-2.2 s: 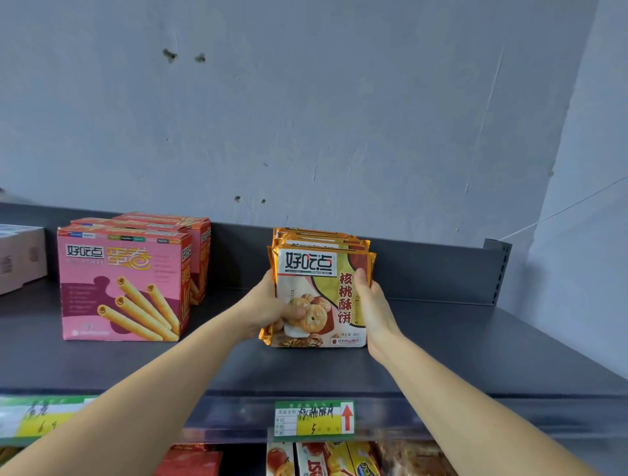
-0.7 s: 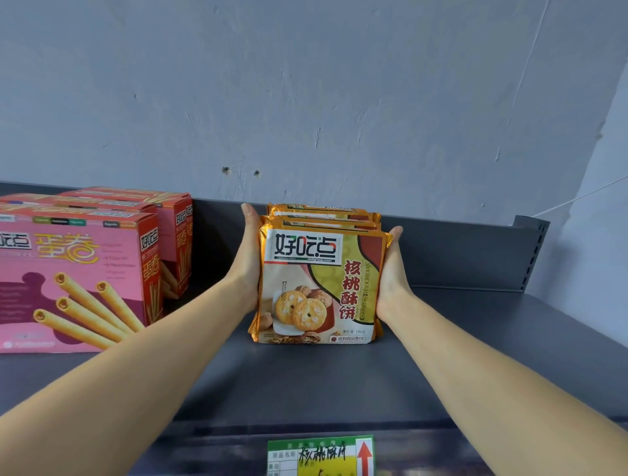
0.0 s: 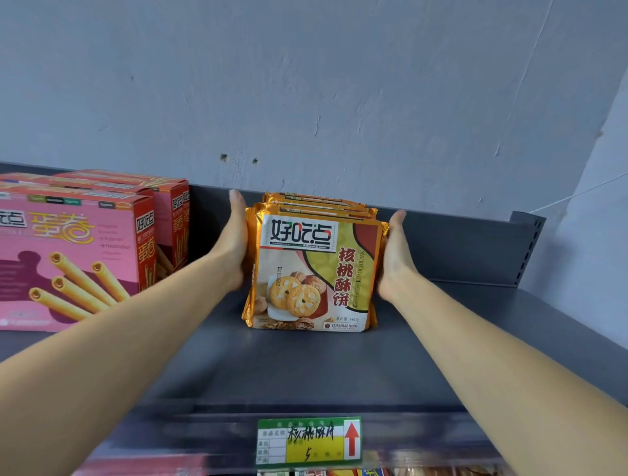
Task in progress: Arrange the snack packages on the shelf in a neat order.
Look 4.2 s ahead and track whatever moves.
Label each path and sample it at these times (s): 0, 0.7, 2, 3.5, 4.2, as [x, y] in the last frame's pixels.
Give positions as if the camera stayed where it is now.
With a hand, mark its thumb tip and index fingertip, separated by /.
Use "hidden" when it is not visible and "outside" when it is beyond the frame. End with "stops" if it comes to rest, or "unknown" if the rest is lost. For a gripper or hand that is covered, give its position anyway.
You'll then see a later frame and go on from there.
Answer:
pink egg roll boxes: [77, 257] [77, 257] [66, 257] [102, 258] [94, 249]
left hand: [234, 189]/[285, 222] [200, 131]/[204, 153] outside/[49, 198] [28, 169]/[106, 217] outside
right hand: [401, 208]/[349, 226] [285, 140]/[256, 150] [167, 188]/[155, 206] [175, 192]/[131, 219] outside

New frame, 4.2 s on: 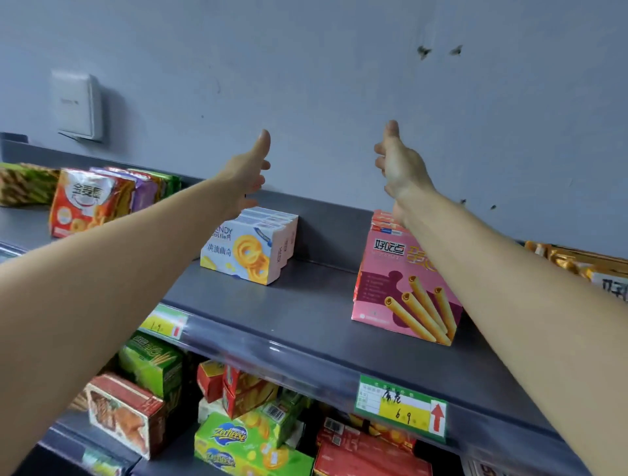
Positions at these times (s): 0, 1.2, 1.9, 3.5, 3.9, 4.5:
colorful wheat ring snack bags: [98, 201] [98, 201] [98, 201] [122, 219] [133, 222] [142, 224]
left hand: [269, 133]/[274, 168] [221, 188]/[244, 221] [202, 171]/[215, 203] [68, 156]/[110, 191] [88, 159]/[121, 191] [89, 154]/[113, 187]
right hand: [390, 123]/[373, 154] [298, 201]/[264, 221] [285, 181]/[287, 205] [155, 173]/[138, 191] [159, 175]/[138, 187] [162, 168]/[144, 185]

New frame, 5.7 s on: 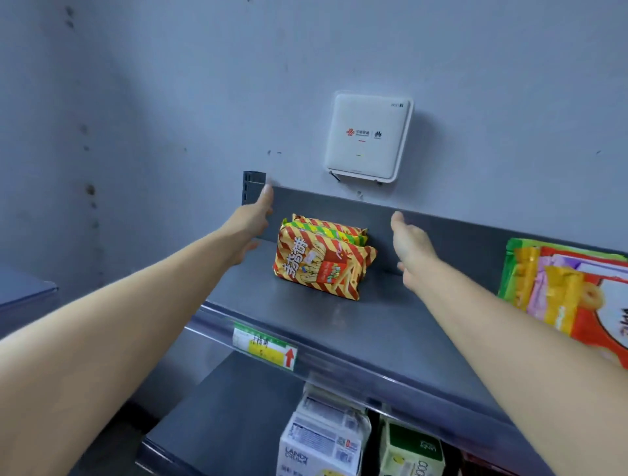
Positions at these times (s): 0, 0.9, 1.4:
left hand: [271, 186]/[274, 211] [272, 188]/[288, 234] [282, 192]/[304, 231]
right hand: [399, 212]/[396, 227] [371, 216]/[342, 239] [367, 216]/[338, 236]

